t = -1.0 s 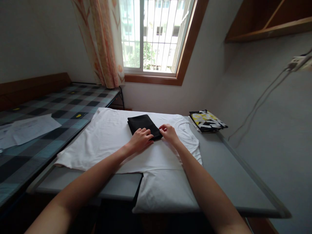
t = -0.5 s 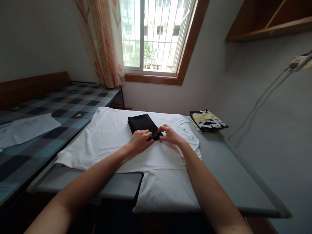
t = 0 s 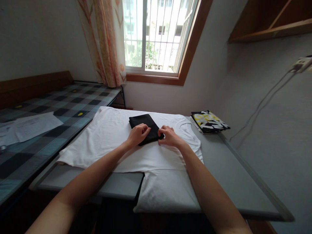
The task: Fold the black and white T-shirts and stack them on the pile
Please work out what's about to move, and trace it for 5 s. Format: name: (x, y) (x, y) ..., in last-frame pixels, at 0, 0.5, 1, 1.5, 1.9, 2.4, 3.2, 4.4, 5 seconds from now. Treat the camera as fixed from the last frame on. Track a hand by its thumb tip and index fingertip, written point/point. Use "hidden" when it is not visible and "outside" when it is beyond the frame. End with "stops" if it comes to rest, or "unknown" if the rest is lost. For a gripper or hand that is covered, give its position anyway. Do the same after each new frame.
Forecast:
left hand: (150, 129)/(148, 132) (134, 123)/(134, 121) (132, 125)/(131, 124) (141, 129)/(137, 132) (146, 132)/(150, 124) (146, 132)/(145, 124) (152, 140)/(157, 130) (152, 139)/(155, 137) (153, 139)/(157, 134)
right hand: (160, 140)/(159, 137) (151, 142)/(147, 138) (156, 134)/(151, 133) (170, 125)/(165, 125) (152, 133)/(150, 126) (163, 129)/(161, 125) (156, 131)/(154, 126) (167, 130)/(165, 128) (167, 130)/(165, 128)

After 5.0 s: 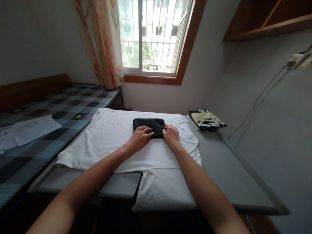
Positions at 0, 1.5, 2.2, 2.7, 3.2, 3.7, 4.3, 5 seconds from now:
folded black T-shirt: (149, 127) (152, 131) (180, 127) (218, 100) (213, 109) (208, 117) stops
white T-shirt: (141, 149) (141, 149) (141, 149) (141, 149) (141, 149) (141, 149) (142, 147) (143, 140)
unfolded black T-shirt: (138, 185) (138, 185) (138, 185) (138, 185) (138, 185) (138, 185) (139, 185) (138, 177)
left hand: (151, 138)/(155, 134) (154, 141)/(155, 138) (150, 138)/(148, 140) (150, 139)/(148, 142) (149, 139)/(149, 142) (149, 140)/(153, 136) (123, 135)/(118, 128) (125, 129)/(120, 122)
right hand: (165, 129)/(163, 128) (163, 124)/(163, 128) (191, 121)/(187, 116) (224, 102)/(230, 94) unknown

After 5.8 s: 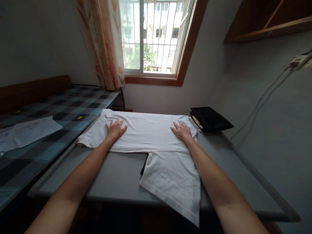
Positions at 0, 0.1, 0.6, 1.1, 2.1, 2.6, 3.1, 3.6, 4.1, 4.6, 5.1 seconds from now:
left hand: (126, 126)/(123, 122) (125, 126)/(123, 124) (126, 129)/(122, 124) (126, 129)/(122, 123) (95, 125)/(98, 122) (93, 134)/(88, 136) (99, 136)/(89, 134) (89, 127)/(85, 128) (71, 131)/(70, 136) (68, 121)/(66, 122) (75, 135)/(70, 136)
right hand: (171, 127)/(174, 122) (172, 127)/(174, 122) (174, 130)/(175, 125) (174, 136)/(176, 130) stops

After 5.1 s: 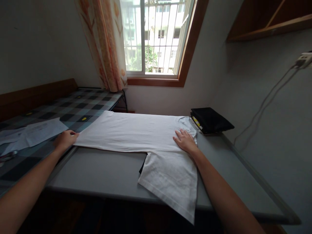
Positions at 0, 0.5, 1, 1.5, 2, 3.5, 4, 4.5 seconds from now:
white T-shirt: (145, 136) (144, 136) (144, 136) (144, 136) (146, 131) stops
unfolded black T-shirt: (142, 167) (142, 167) (142, 167) (142, 167) (144, 155) stops
left hand: (80, 135)/(75, 136) (121, 137)/(123, 133) (121, 149)/(125, 136) (112, 147)/(117, 137) (115, 132)/(118, 127) (118, 133)/(117, 128) (121, 135)/(122, 131) (121, 135)/(122, 131)

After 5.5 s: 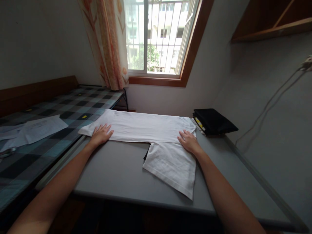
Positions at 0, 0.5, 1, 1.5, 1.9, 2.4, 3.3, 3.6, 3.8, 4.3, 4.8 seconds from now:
left hand: (112, 131)/(110, 125) (115, 131)/(114, 127) (153, 141)/(155, 140) (149, 153)/(159, 151) (145, 164)/(159, 152) (160, 153)/(156, 156) (154, 136)/(156, 130) (154, 136)/(157, 128) (156, 137)/(158, 130) (156, 137)/(156, 127) (152, 136)/(155, 126)
right hand: (179, 137)/(179, 132) (179, 137)/(179, 132) (181, 136)/(180, 133) (185, 134)/(183, 133) (184, 135)/(182, 134) (183, 134)/(181, 134) (184, 137)/(180, 136) (176, 136)/(175, 138) (169, 134)/(169, 129) (184, 134)/(186, 139) (185, 134)/(183, 132)

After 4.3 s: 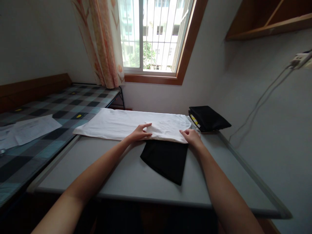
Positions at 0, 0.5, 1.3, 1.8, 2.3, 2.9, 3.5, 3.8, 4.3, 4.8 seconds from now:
left hand: (152, 134)/(152, 124) (148, 134)/(151, 124) (148, 129)/(146, 120) (148, 127)/(147, 121) (148, 128)/(147, 121) (146, 131)/(145, 119) (157, 139)/(160, 138) (156, 139)/(161, 139) (147, 130)/(146, 131) (148, 132)/(149, 132)
right hand: (180, 132)/(182, 136) (181, 131)/(179, 129) (180, 131)/(179, 129) (177, 131)/(175, 125) (164, 124)/(167, 124) (177, 128)/(180, 130) (182, 131)/(183, 130) (184, 131)/(184, 129) (184, 134)/(184, 133) (184, 134)/(185, 134)

